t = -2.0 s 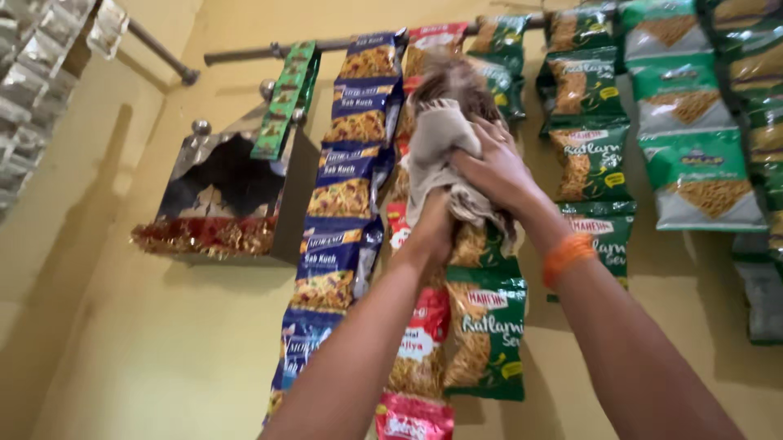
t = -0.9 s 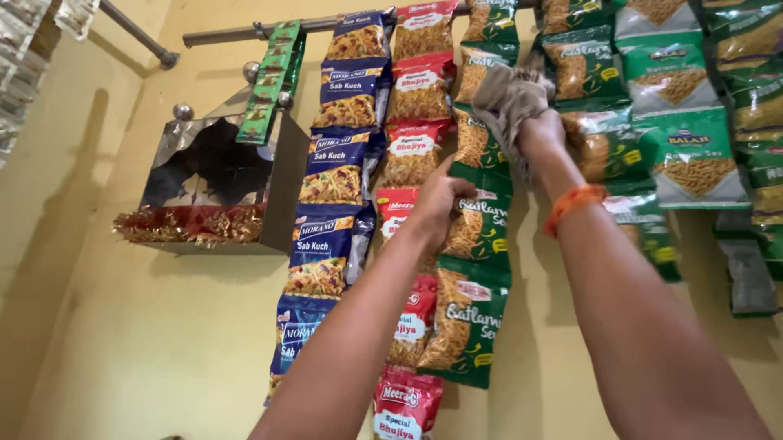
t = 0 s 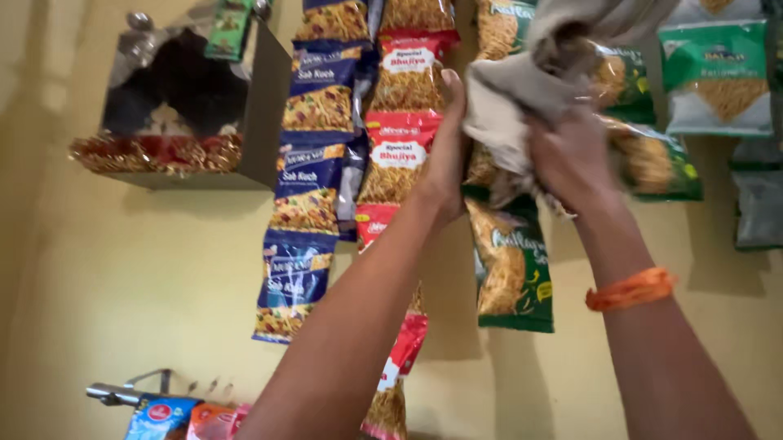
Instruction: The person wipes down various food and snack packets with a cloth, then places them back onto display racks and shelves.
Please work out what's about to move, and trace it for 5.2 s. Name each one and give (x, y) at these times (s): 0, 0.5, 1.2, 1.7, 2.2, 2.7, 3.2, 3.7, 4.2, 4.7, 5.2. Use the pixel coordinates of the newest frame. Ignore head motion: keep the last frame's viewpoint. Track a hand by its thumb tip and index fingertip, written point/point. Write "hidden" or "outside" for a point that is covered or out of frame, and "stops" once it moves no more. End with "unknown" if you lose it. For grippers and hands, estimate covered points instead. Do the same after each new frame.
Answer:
beige patterned cloth: (532, 92) (492, 293) (561, 341) (537, 294) (547, 161) (534, 136) (732, 146) outside (611, 67) (626, 222) (759, 323)
long green Ratlami Sev packet strip: (504, 134) (489, 144) (489, 152) (487, 103) (484, 94) (485, 84) (546, 73) stops
short green Ratlami Sev packet strip: (614, 67) (614, 67) (614, 67) (614, 67) (614, 67) (614, 67) outside outside outside outside (645, 52)
left hand: (440, 87)/(507, 96) (422, 143)/(483, 127) (493, 215)/(454, 179) (534, 190)/(462, 151) (503, 228)/(477, 140) (494, 233)/(474, 155) (614, 87)/(558, 78) (607, 77)/(589, 37) (588, 70)/(587, 37) (603, 69)/(597, 29) (693, 216)/(654, 173)
right hand: (521, 112)/(516, 81) (482, 305)/(478, 269) (578, 321)/(557, 308) (520, 183)/(502, 184) (503, 170)/(485, 173) (501, 120)/(486, 123) (706, 180)/outside outside (615, 62)/(653, 11) (623, 203)/(628, 171) (771, 288)/outside

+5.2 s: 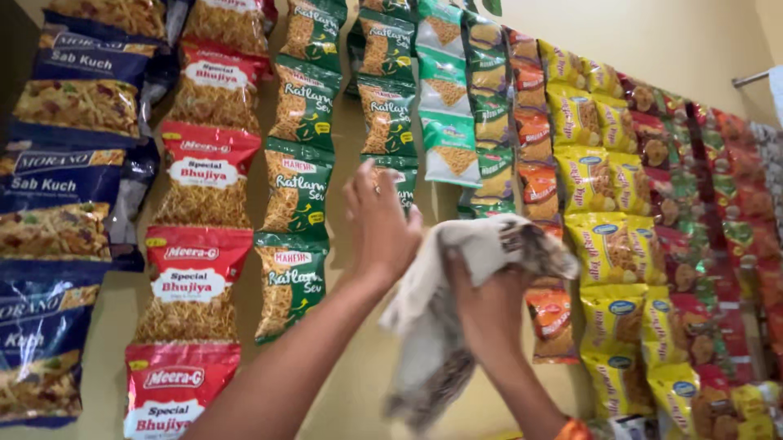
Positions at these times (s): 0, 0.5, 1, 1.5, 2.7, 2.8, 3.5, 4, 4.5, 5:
beige patterned cloth: (447, 281) (582, 179) (529, 87) (469, 22) (491, 165) (478, 204) (426, 27) (441, 39) (514, 182) (551, 88)
short green Ratlami Sev packet strip: (388, 88) (378, 49) stops
teal Balaji packet strip: (445, 88) (445, 88) (445, 88) (445, 88) (445, 88) (445, 88) (434, 65) (432, 84) (475, 69) (488, 78)
green Moong Dal packet strip: (492, 144) (492, 144) (498, 97) (490, 114) (491, 118) (489, 112) (507, 106) stops
orange Bhujia Sev packet strip: (538, 189) (538, 189) (538, 189) (538, 189) (538, 189) (538, 189) (538, 189) (538, 189) (538, 189) (525, 163)
left hand: (413, 208)/(390, 173) (501, 178)/(476, 152) (496, 125)/(466, 93) (497, 141)/(475, 103) (446, 141)/(471, 137) (459, 130)/(473, 143) (429, 86)/(430, 74) (410, 73)/(420, 66) (453, 67)/(442, 52) (521, 116)/(514, 100)
right hand: (450, 255)/(461, 243) (563, 170)/(623, 147) (525, 84)/(561, 57) (447, 33)/outside (485, 186)/(496, 160) (483, 216)/(486, 200) (415, 33)/(427, 9) (423, 70)/(434, 45) (497, 208)/(524, 175) (541, 98)/(557, 68)

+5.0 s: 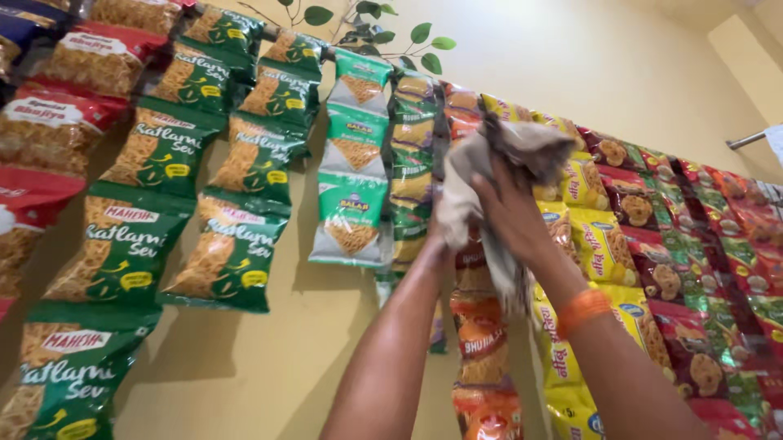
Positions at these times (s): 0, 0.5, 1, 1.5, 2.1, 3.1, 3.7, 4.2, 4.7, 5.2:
beige patterned cloth: (489, 171) (484, 158) (483, 258) (478, 365) outside outside outside outside outside outside
orange Bhujia Sev packet strip: (473, 263) (506, 249) (472, 286) (479, 290) (489, 345) (594, 419) outside (571, 423) (544, 398) (520, 377)
left hand: (474, 206)/(465, 188) (485, 196)/(490, 168) (434, 214)/(476, 205) (452, 241)/(469, 227) (480, 380)/(540, 389) (568, 425)/outside (570, 438)/outside unknown
right hand: (477, 183)/(495, 148) (467, 154)/(475, 138) (481, 291)/(475, 258) (488, 372)/(499, 336) outside/(516, 437) outside outside outside outside outside/(534, 410)

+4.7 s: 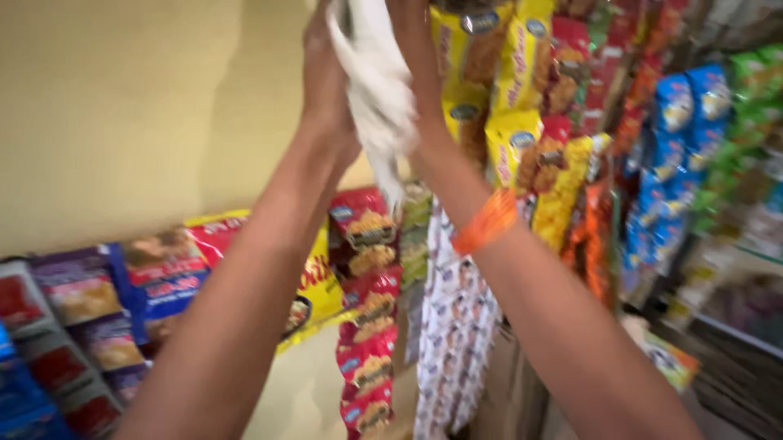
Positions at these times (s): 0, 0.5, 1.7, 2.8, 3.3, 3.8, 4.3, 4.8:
beige patterned cloth: (373, 79) outside outside (544, 23) (529, 64) outside outside outside
left hand: outside (258, 22)/outside outside outside outside outside outside outside
right hand: (347, 44)/(377, 10) outside outside (537, 46)/(531, 19) (538, 77)/(532, 59) outside outside outside

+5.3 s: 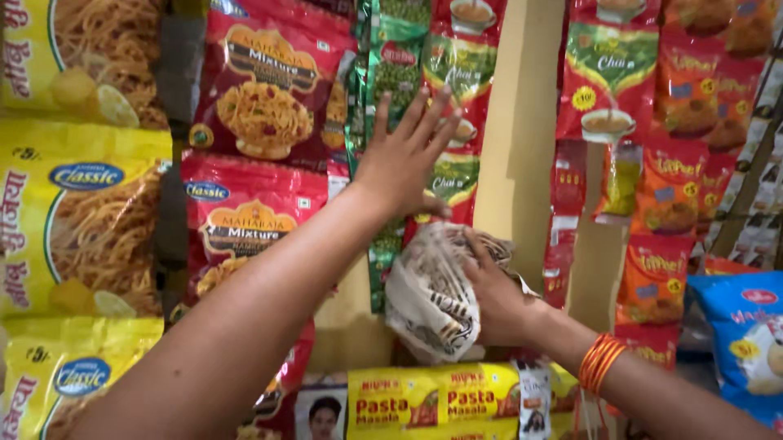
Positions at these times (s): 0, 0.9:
beige patterned cloth: (440, 287) (415, 346)
shiny green peas sachet strip: (394, 104) (370, 177)
red and green chai sachet strip: (455, 104) (445, 175)
left hand: (444, 214)/(456, 111) (438, 227)/(450, 128)
right hand: (447, 324)/(417, 286) (455, 372)/(420, 379)

